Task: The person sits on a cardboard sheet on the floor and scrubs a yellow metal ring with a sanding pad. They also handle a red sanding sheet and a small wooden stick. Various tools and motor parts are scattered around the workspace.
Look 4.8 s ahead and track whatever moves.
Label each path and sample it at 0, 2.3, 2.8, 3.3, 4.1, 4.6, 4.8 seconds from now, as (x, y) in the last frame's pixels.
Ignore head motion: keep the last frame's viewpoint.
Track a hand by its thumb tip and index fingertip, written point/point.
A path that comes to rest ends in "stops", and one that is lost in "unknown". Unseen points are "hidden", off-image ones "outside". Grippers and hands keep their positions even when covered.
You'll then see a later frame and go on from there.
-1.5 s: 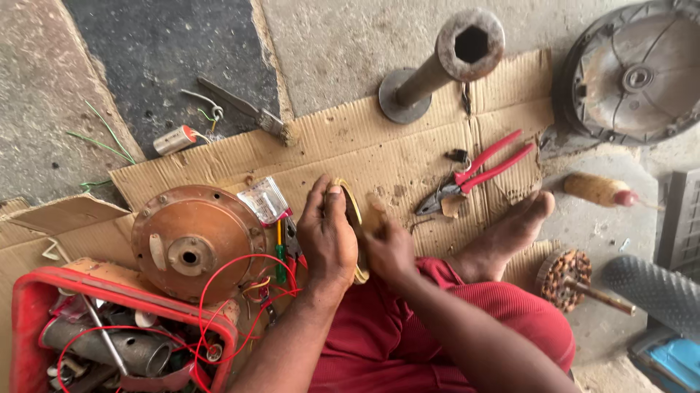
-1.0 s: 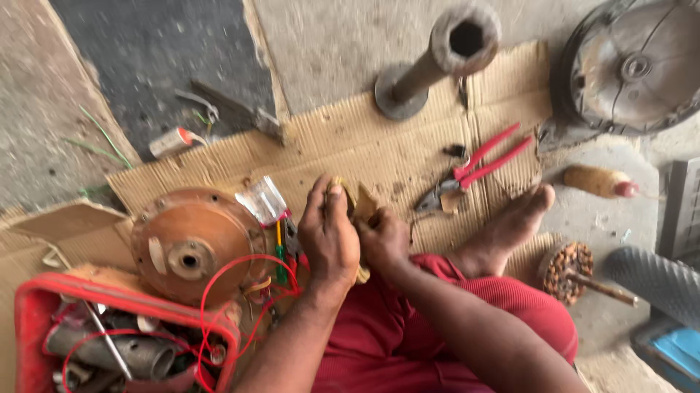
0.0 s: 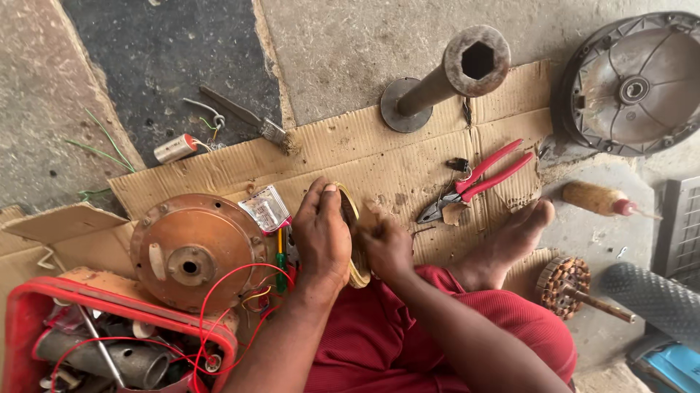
yellow metal ring: (351, 235) (407, 210) (379, 218) (349, 227) (340, 213) (334, 202) (337, 204)
brown piece of sandpaper: (371, 218) hidden hidden (375, 191) (378, 181) (381, 197) (369, 177)
left hand: (330, 189)/(333, 178) (323, 172)/(326, 171) (370, 183)/(369, 195) (327, 162)/(329, 163) (325, 163)/(319, 156) stops
right hand: (360, 234)/(372, 235) (325, 215)/(338, 213) (338, 222)/(346, 218) (368, 214)/(372, 212) (368, 205)/(369, 205) (366, 213)/(372, 213) (366, 206)/(373, 202)

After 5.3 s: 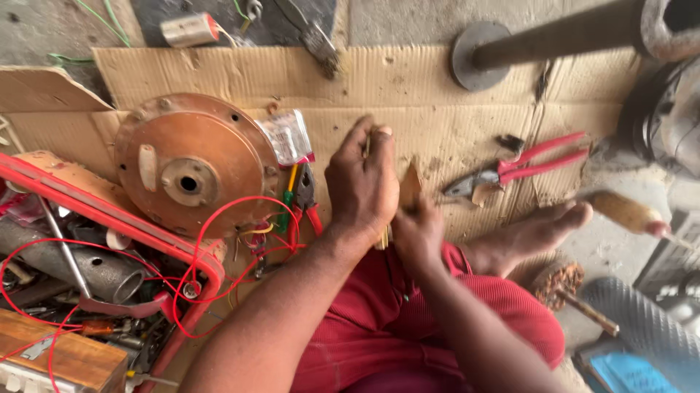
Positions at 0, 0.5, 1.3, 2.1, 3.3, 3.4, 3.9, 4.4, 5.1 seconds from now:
yellow metal ring: (378, 190) (378, 188) (380, 189) (384, 192) (389, 188) stops
brown piece of sandpaper: (410, 186) (398, 169) (395, 171) (385, 179) (392, 201) (385, 163) (396, 196) (391, 175) (401, 194)
left hand: (382, 129)/(372, 123) (379, 128)/(374, 120) (380, 131)/(377, 121) (386, 131)/(376, 116) (384, 129)/(389, 117) (385, 129)/(389, 118) (388, 127)/(390, 123) (389, 125)/(385, 114) (390, 126)/(386, 117)
right hand: (388, 190)/(395, 179) (382, 196)/(392, 200) (380, 196)/(392, 198) (389, 188)/(399, 192) (376, 197)/(383, 192) (382, 194)/(394, 193) (375, 202)/(387, 208) (381, 193)/(389, 200) (377, 192)/(389, 199)

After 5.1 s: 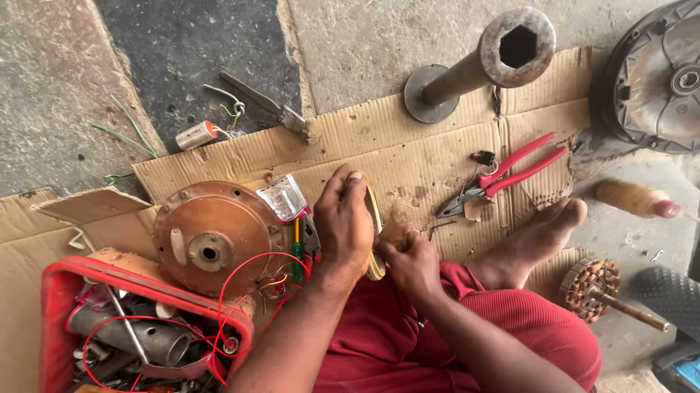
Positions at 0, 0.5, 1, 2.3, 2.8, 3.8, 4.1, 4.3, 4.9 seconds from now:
brown piece of sandpaper: (395, 227) (381, 211) (378, 192) (391, 229) (385, 229) (381, 236) (388, 233) (392, 212) (384, 214)
left hand: (353, 176)/(353, 167) (349, 176)/(354, 170) (348, 172)/(356, 169) (354, 191)/(345, 178) (358, 185)/(355, 167) (361, 196)/(353, 177) stops
right hand: (370, 229)/(386, 234) (374, 223)/(386, 220) (378, 219)/(384, 216) (385, 258)/(393, 255) (377, 254)/(390, 260) (379, 248)/(387, 248) (378, 241)/(386, 244) (377, 233)/(387, 235) (377, 234)/(390, 237)

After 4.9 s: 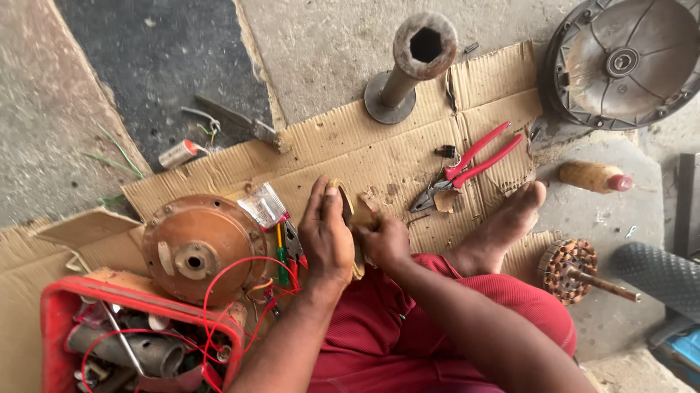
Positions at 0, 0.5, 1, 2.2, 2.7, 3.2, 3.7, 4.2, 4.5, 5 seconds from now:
brown piece of sandpaper: (363, 214) (370, 208) (369, 234) (369, 219) (361, 206) (370, 217) (368, 212) (355, 197) (361, 194) (363, 230)
left hand: (331, 192)/(328, 175) (332, 191)/(327, 175) (327, 189)/(325, 175) (321, 182)/(322, 168) (323, 181)/(325, 168) (320, 176)/(326, 170) (323, 179)/(328, 167) (318, 176)/(323, 166) stops
right hand: (357, 233)/(371, 236) (355, 233)/(370, 237) (354, 238)/(364, 239) (352, 224)/(364, 229) (358, 224)/(372, 229) (358, 224)/(364, 221) (353, 225)/(363, 221) (354, 222)/(366, 225) (361, 222)/(371, 221) (351, 235)/(362, 239)

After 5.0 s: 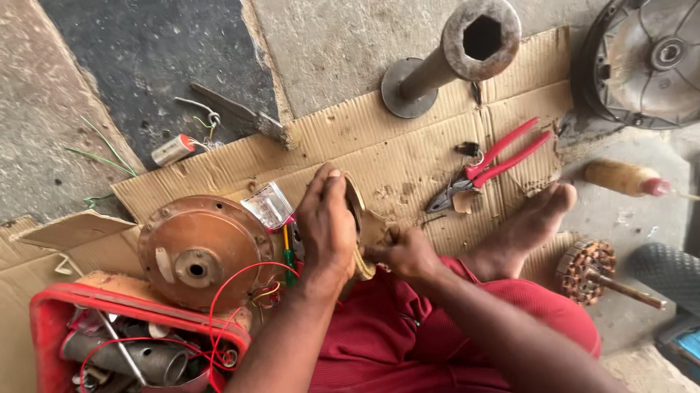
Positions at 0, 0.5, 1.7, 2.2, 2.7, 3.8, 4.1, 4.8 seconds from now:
brown piece of sandpaper: (373, 229) (360, 212) (369, 234) (360, 207) (380, 214) (376, 209) (372, 212) (382, 218)
right hand: (360, 235)/(372, 239) (369, 217)/(381, 216) (359, 248)/(375, 250) (372, 221)/(386, 220) (364, 224)/(373, 225) (367, 222)/(376, 216) (368, 223)/(374, 222) (366, 219)/(370, 216)

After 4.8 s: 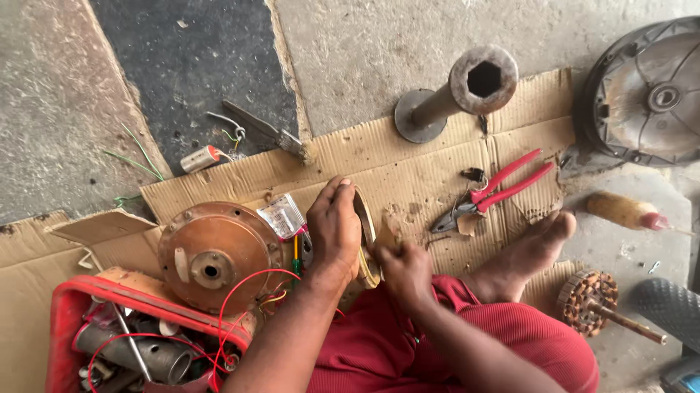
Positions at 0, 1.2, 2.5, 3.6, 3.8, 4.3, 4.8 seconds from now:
yellow metal ring: (363, 235) (362, 233) (358, 226) (360, 223) (357, 227) (358, 219) (362, 220)
brown piece of sandpaper: (387, 231) (386, 233) (378, 205) (376, 210) (365, 199) (375, 206) (371, 207)
left hand: (344, 182)/(353, 176) (343, 173)/(355, 175) (368, 168)/(352, 166) (363, 161)/(342, 161) (362, 162)/(346, 163) (361, 159)/(340, 160) (360, 156)/(337, 159)
right hand: (372, 231)/(375, 229) (368, 225)/(374, 225) (367, 216)/(380, 220) (367, 217)/(384, 228) (368, 211)/(380, 214) (363, 208)/(376, 212) (367, 213)/(382, 224)

